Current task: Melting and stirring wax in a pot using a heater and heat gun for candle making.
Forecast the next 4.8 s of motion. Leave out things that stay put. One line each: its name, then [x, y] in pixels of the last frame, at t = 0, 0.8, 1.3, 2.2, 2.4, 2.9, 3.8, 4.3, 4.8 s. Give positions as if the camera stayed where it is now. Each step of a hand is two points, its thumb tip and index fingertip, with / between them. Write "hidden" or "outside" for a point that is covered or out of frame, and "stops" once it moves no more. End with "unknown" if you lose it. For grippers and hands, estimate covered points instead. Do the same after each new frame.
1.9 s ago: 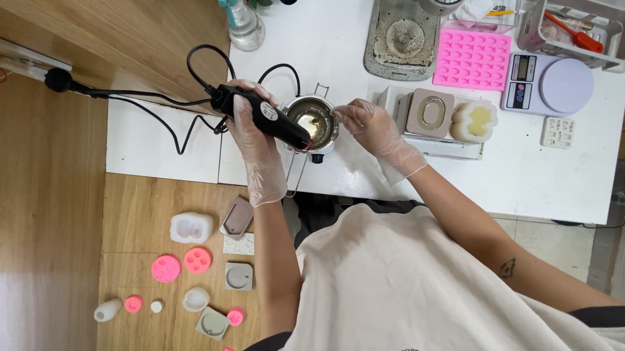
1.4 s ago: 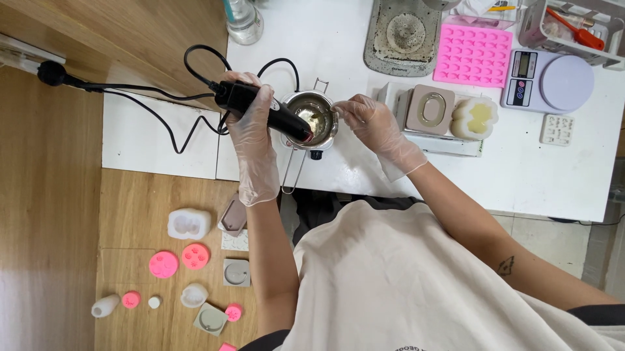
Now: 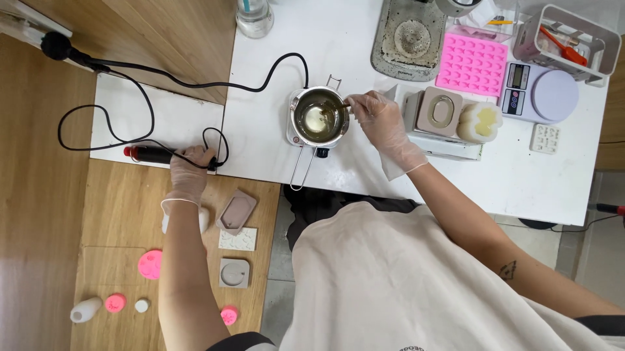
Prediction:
long gold stirring spoon: [339, 107] [341, 107] [349, 111] [328, 111] [325, 114] [335, 104] [342, 110] [343, 108] [339, 105]
left hand: [205, 160]/[210, 155] [335, 189]/[320, 184] [322, 159]/[329, 163] [279, 168]/[299, 164] [299, 155]/[296, 148] [311, 162]/[299, 145] stops
right hand: [353, 100]/[349, 99] [363, 97]/[356, 97] [372, 102]/[366, 102] [337, 105]/[335, 101] [330, 108]/[329, 106] [345, 97]/[343, 98] [349, 99]/[348, 105] stops

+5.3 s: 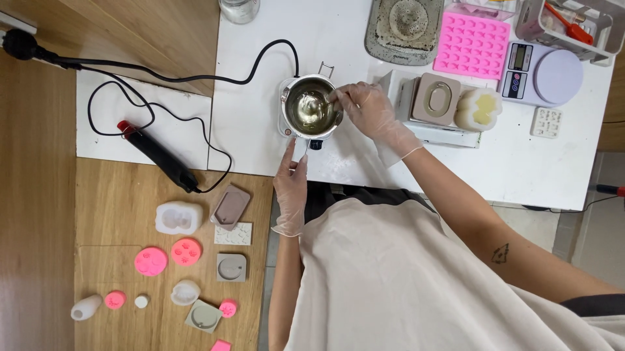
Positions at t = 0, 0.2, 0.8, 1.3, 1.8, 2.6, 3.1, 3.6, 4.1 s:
black heat gun with red nozzle: [158, 156] [158, 156] [158, 156] [158, 156] [158, 156] [158, 156] [158, 156] [163, 155] [134, 236]
long gold stirring spoon: [331, 101] [331, 101] [336, 98] [334, 86] [328, 87] [328, 95] [316, 97] [324, 109] [324, 109]
left hand: [306, 155]/[293, 137] [305, 154]/[293, 137] [309, 153]/[296, 134] [307, 150]/[295, 131] [306, 153]/[292, 134] [306, 158]/[293, 145] [272, 160]/[251, 150] [196, 165]/[179, 174] [180, 233]/[171, 226]
right hand: [338, 90]/[337, 95] [341, 87]/[338, 93] [343, 85]/[341, 89] [340, 81]/[337, 85] [336, 82]/[336, 85] [333, 79]/[334, 84] [324, 80]/[325, 65] [347, 84]/[348, 69] [383, 105]/[378, 99]

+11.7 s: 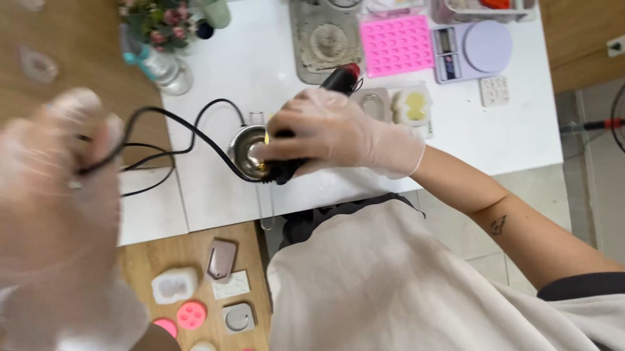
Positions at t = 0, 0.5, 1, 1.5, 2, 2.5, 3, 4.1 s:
black heat gun with red nozzle: [312, 122] [198, 192] [206, 206] [173, 204] [180, 199] stops
steel melting pot with wire handle: [254, 152] [254, 152] [254, 152] [254, 152] [251, 151] [296, 105] [376, 59] [388, 55]
long gold stirring spoon: hidden [257, 141] [257, 141] [257, 141] [257, 141] [323, 86] [428, 24] [441, 35]
left hand: [102, 119]/[89, 104] [160, 264]/[152, 260] [177, 260]/[159, 254] [232, 257]/[236, 253] [268, 193]/[278, 200] [312, 159]/[320, 185] [365, 123]/[362, 141] [373, 115]/[363, 125]
right hand: [283, 175]/[257, 148] [211, 241]/[209, 250] [206, 246]/[205, 253] [198, 230]/[172, 232] [262, 127]/[266, 103] [333, 74]/[330, 60] [455, 22]/[446, 17] [459, 37]/[450, 34]

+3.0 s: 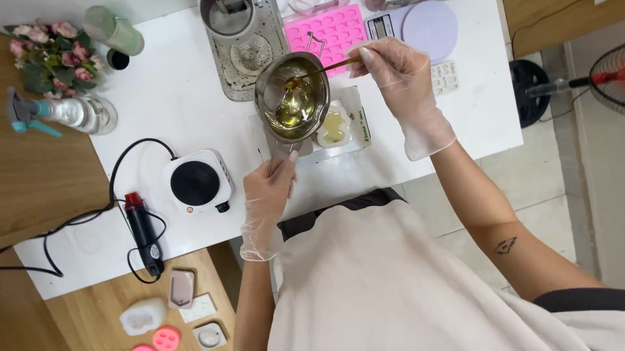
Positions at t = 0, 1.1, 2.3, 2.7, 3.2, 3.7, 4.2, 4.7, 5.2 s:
steel melting pot with wire handle: [292, 97] [307, 89] [310, 93] [310, 93] [309, 91] [311, 87] [305, 89] [301, 92] [299, 85]
long gold stirring spoon: [325, 69] [351, 69] [354, 72] [354, 72] [353, 72] [355, 72] [353, 74] [351, 73] [358, 69]
left hand: [293, 159]/[294, 176] [300, 149]/[295, 157] [299, 151]/[289, 165] [298, 151]/[287, 166] [298, 150]/[287, 167] [300, 148]/[294, 158] [296, 147]/[292, 168] [292, 151]/[289, 174] [291, 145]/[286, 169]
right hand: [360, 58]/[352, 52] [376, 65]/[368, 60] [377, 67]/[370, 63] [377, 69]/[370, 62] [376, 68]/[368, 64] [380, 66]/[372, 61] [373, 68]/[365, 61] [370, 67]/[363, 62] [377, 62]/[369, 57]

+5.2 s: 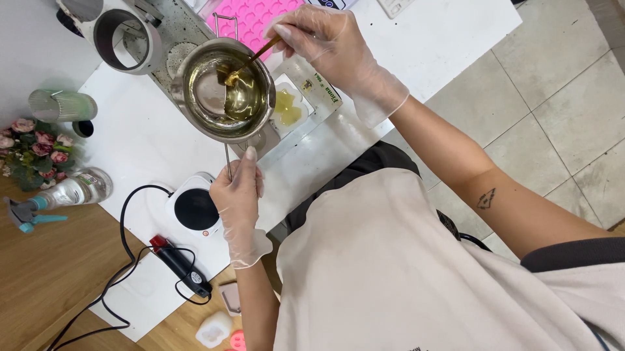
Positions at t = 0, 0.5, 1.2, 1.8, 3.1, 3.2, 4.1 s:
steel melting pot with wire handle: [224, 91] [220, 91] [224, 91] [213, 99] [183, 215] [180, 217] [113, 199]
long gold stirring spoon: [256, 56] [261, 58] [314, 67] [306, 74] [194, 226] [191, 226] [154, 196]
left hand: [248, 152]/[253, 177] [242, 150]/[247, 174] [249, 151]/[254, 174] [244, 155]/[249, 175] [226, 225]/[241, 233] [226, 226]/[240, 233] [182, 222]/[199, 232]
right hand: [278, 35]/[269, 33] [292, 30]/[281, 29] [346, 34]/[336, 40] [340, 30]/[331, 40] [222, 222]/[215, 221] [218, 223]/[210, 222] [235, 234]/[222, 219]

